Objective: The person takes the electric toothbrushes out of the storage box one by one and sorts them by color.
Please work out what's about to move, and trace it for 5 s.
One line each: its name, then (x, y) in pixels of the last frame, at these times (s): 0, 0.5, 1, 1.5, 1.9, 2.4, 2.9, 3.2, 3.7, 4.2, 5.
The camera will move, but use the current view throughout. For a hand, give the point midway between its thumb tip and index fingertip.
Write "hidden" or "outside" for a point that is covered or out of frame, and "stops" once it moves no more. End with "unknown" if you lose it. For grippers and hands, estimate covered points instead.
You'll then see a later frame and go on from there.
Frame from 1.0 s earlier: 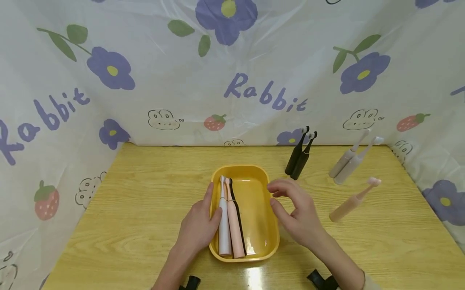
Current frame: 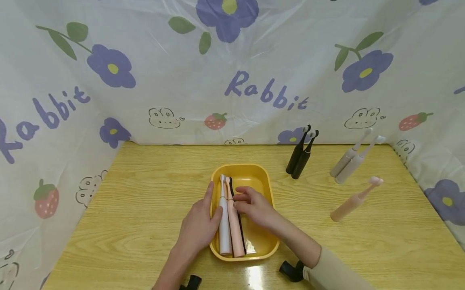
pink electric toothbrush: (234, 222) (235, 220) (245, 216) (252, 216) (289, 216) (321, 228) (331, 233) (349, 233) (370, 219) (364, 215) (362, 213)
right hand: (228, 195) (225, 195) (233, 203) (240, 210) (275, 210) (306, 220) (320, 224) (338, 223) (359, 213) (352, 212) (347, 212)

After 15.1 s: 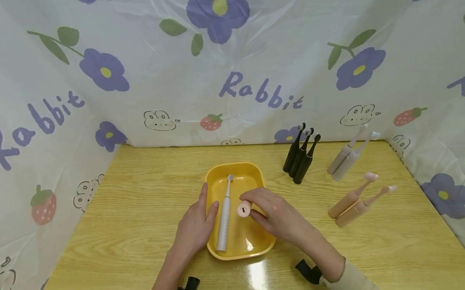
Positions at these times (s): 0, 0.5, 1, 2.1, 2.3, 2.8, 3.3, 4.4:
pink electric toothbrush: (245, 208) (251, 202) (252, 207) (292, 210) (332, 201) (369, 177) (440, 186) (395, 207)
right hand: (237, 205) (237, 201) (238, 202) (279, 214) (318, 208) (363, 195) (405, 216) (370, 205)

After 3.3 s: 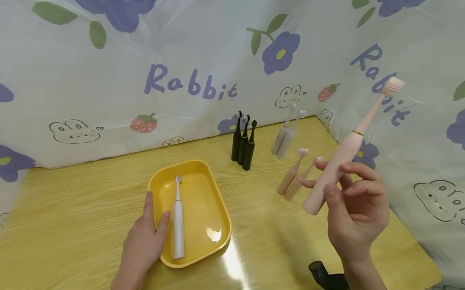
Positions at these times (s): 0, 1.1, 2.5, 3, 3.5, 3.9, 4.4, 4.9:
pink electric toothbrush: (344, 155) (325, 177) (309, 185) stops
white electric toothbrush: (178, 221) (178, 221) (178, 221) (178, 221) (178, 221) (176, 226) (174, 226) (181, 210)
right hand: (323, 187) (306, 179) (323, 181) (197, 184) (176, 188) (164, 201) (160, 220) (168, 205)

